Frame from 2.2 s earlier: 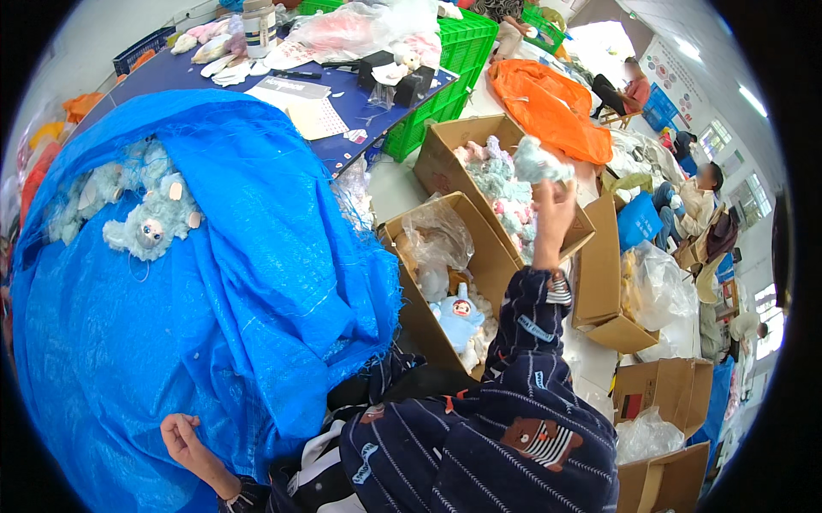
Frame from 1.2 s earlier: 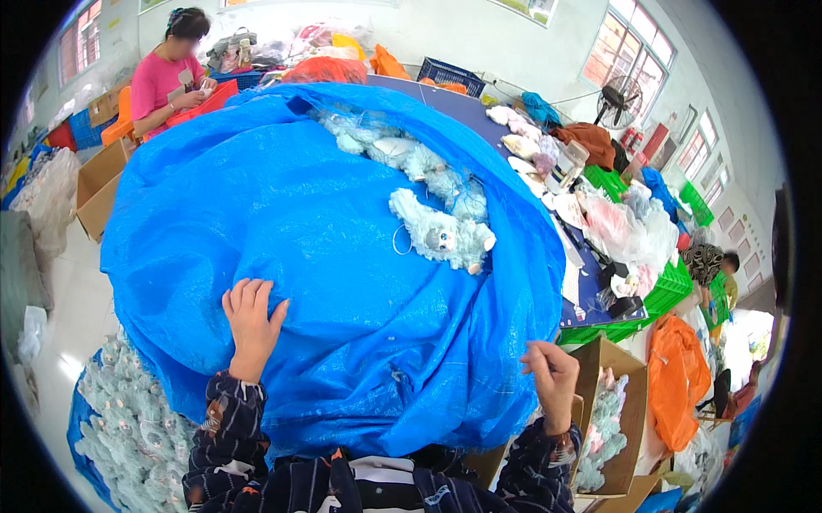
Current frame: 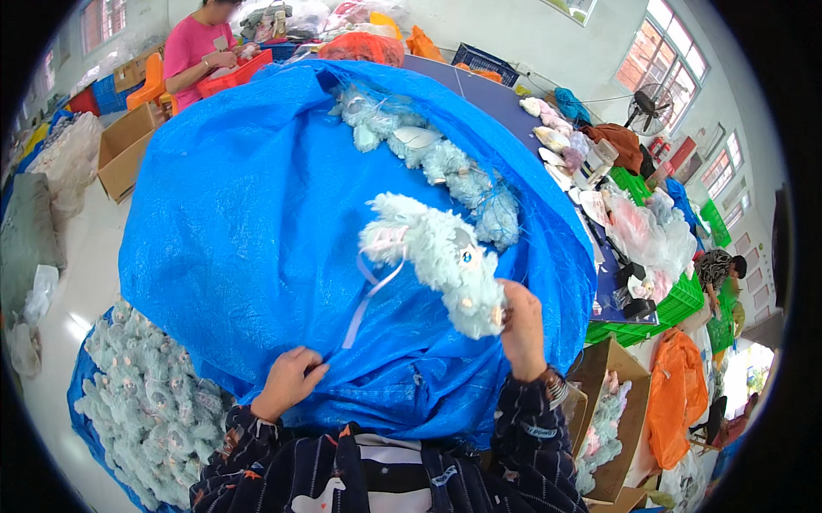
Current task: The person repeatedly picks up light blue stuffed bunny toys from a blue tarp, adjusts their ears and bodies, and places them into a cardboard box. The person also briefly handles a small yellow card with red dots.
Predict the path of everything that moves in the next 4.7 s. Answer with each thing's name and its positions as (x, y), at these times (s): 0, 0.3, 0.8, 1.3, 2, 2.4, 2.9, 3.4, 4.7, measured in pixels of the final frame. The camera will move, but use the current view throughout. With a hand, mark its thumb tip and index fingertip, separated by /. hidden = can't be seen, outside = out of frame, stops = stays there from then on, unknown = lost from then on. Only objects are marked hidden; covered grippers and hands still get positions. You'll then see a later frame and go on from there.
light blue plush bunny: (443, 260) (381, 308) (376, 333) (385, 338) (392, 346) (393, 347) (408, 339) (386, 304) (382, 293)
left hand: (325, 369)/(317, 369) (373, 320)/(373, 292) (355, 306)/(360, 300) (371, 310)/(378, 298) (386, 314)/(388, 303) (385, 321)/(389, 305) (397, 379)/(399, 356) (397, 358)/(403, 337) (401, 336)/(401, 316)
right hand: (509, 286)/(492, 284) (428, 345)/(425, 343) (409, 374)/(425, 382) (402, 316)/(398, 296) (407, 316)/(411, 298) (414, 323)/(416, 305) (436, 300)/(439, 282) (430, 344)/(430, 332) (385, 372)/(395, 366)

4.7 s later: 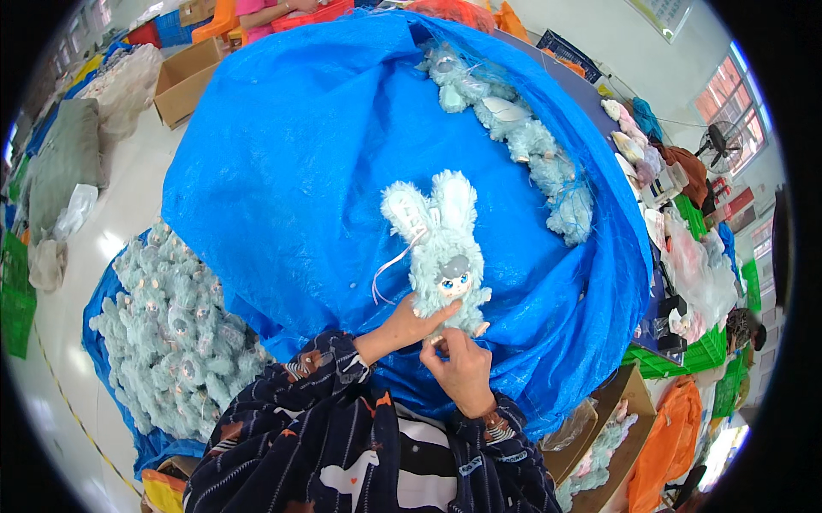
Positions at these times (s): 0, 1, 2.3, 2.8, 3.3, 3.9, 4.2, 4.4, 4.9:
light blue plush bunny: (569, 212) (571, 210) (455, 307) (463, 322) (459, 337) (461, 333) (453, 282) (458, 269) (454, 271)
left hand: (455, 309)/(457, 288) (123, 282)/(129, 238) (413, 354)/(426, 310) (425, 360)/(438, 321) (421, 370)/(439, 338) (426, 363)/(442, 342) (427, 323)/(438, 299) (438, 310)/(449, 290) (445, 324)/(456, 303)
right hand: (429, 343)/(442, 339) (556, 243)/(574, 234) (488, 330)/(478, 310) (485, 311)/(489, 300) (468, 319)/(463, 298) (492, 291)/(499, 274) (550, 294)/(547, 280) (485, 324)/(488, 311) (491, 312)/(482, 306)

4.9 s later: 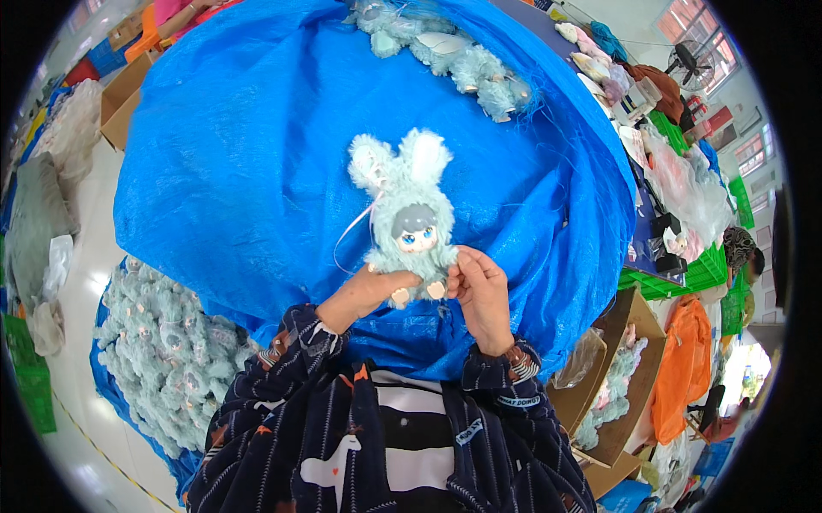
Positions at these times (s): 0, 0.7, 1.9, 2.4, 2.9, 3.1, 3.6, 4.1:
light blue plush bunny: (411, 221) (403, 220) (177, 298) hidden hidden hidden hidden hidden
large blue tarp: (347, 190) (347, 190) (347, 190) (347, 190) (342, 236) (349, 235) (370, 237) (397, 195)
left hand: (417, 279)/(425, 254) (405, 279)/(413, 268) (223, 339)/(212, 299) (327, 288)/(322, 258) (349, 253)/(344, 237) (349, 249)/(347, 239) (349, 296)/(349, 287) (330, 336)/(329, 330)
right hand: (463, 258)/(452, 253) (448, 282)/(448, 284) (368, 338)/(362, 329) (557, 305)/(541, 259) outside outside/(405, 510) (501, 487)/(516, 422) (524, 119)/(549, 82)

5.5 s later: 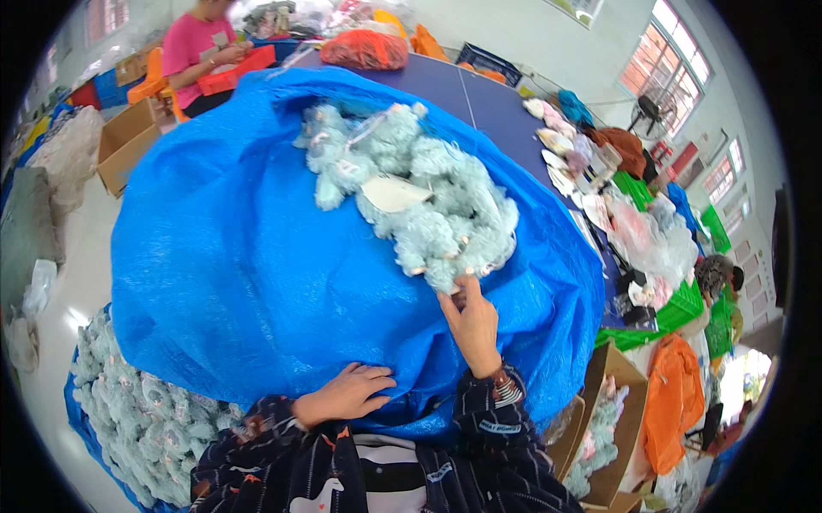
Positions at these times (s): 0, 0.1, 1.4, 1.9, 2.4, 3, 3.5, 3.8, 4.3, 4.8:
light blue plush bunny: (473, 254) (471, 254) (414, 366) (412, 372) (398, 356) (367, 318) (355, 309) (357, 317) (320, 322) (326, 334)
left hand: (384, 399)/(390, 384) (384, 392)/(390, 379) (392, 409)/(402, 385) (392, 413)/(402, 387) (387, 393)/(394, 370) (374, 358)/(381, 335) (371, 353)/(375, 326) (369, 371)/(374, 341) (302, 331)/(312, 305) (302, 321)/(327, 310)
right hand: (442, 296)/(456, 283) (445, 295)/(458, 285) (435, 340)/(431, 322) (416, 349)/(418, 329) (452, 303)/(428, 303) (412, 357)/(412, 346) (393, 374)/(395, 360) (410, 352)/(410, 357) (371, 374)/(367, 367) (366, 374)/(376, 343)

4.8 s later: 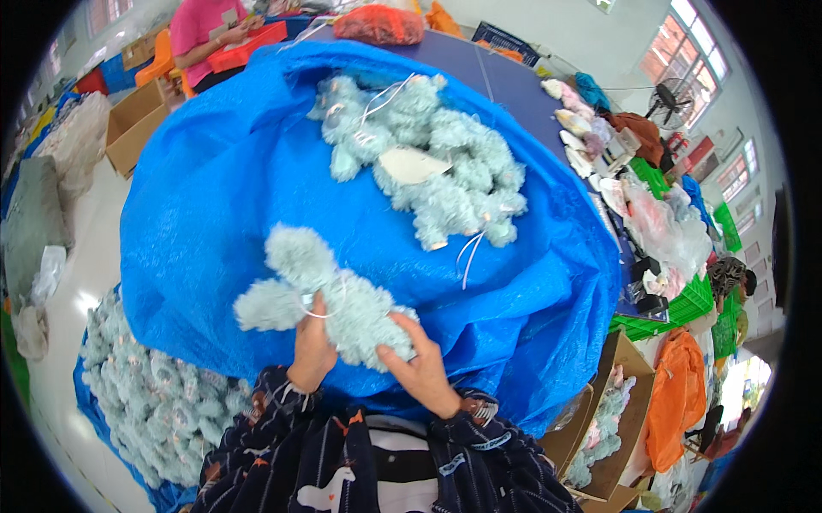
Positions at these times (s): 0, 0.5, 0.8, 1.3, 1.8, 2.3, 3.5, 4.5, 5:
light blue plush bunny: (340, 308) (144, 322) hidden hidden hidden hidden hidden hidden hidden
light blue plush bunny: (457, 212) (457, 212) (463, 215) (393, 297) (401, 330) (390, 341) (400, 338) (328, 325) (288, 308)
left hand: (315, 295)/(341, 283) (134, 345)/(146, 298) (199, 319)/(225, 289) (394, 335)/(399, 317) (397, 372)/(402, 335) (380, 349)/(384, 326) (403, 380)/(396, 325) (333, 373)/(338, 333) (313, 366)/(322, 338)
right hand: (380, 351)/(391, 318) (447, 263)/(463, 243) (467, 226)/(462, 219) (376, 373)/(374, 360) (435, 299)/(432, 285) (411, 309)/(408, 301) (432, 305)/(448, 261) (325, 341)/(348, 298) (308, 346)/(324, 304)

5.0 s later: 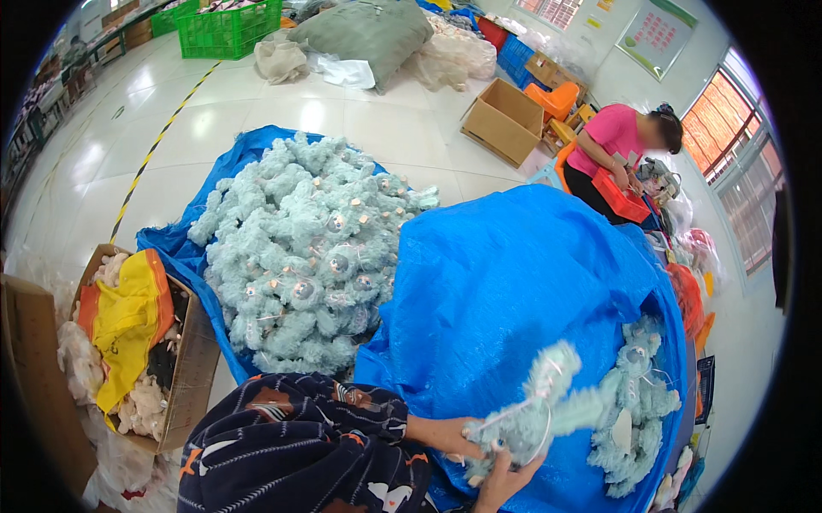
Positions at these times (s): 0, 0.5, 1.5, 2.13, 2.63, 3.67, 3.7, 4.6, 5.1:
light blue plush bunny: hidden hidden (608, 428) (565, 433) (563, 439) (545, 439) (542, 441) (553, 422) (550, 420)
cream and black fabric piece: (623, 431) (623, 431) (621, 428) (580, 432) (599, 445) (592, 500) stops
left hand: (484, 456)/(499, 447) (487, 455)/(501, 444) (475, 366)/(485, 368) (520, 457)/(527, 453) (519, 451)/(528, 440) (513, 463)/(526, 446) (507, 464)/(520, 446) (516, 448)/(526, 436) (520, 450)/(529, 439)
right hand: (504, 448)/(533, 440) (517, 471)/(508, 460) (588, 449)/(613, 444) (531, 466)/(566, 455) (585, 473)/(593, 468) (528, 482)/(547, 466) (539, 481)/(560, 467) (524, 477)/(540, 469) (515, 474)/(527, 470)

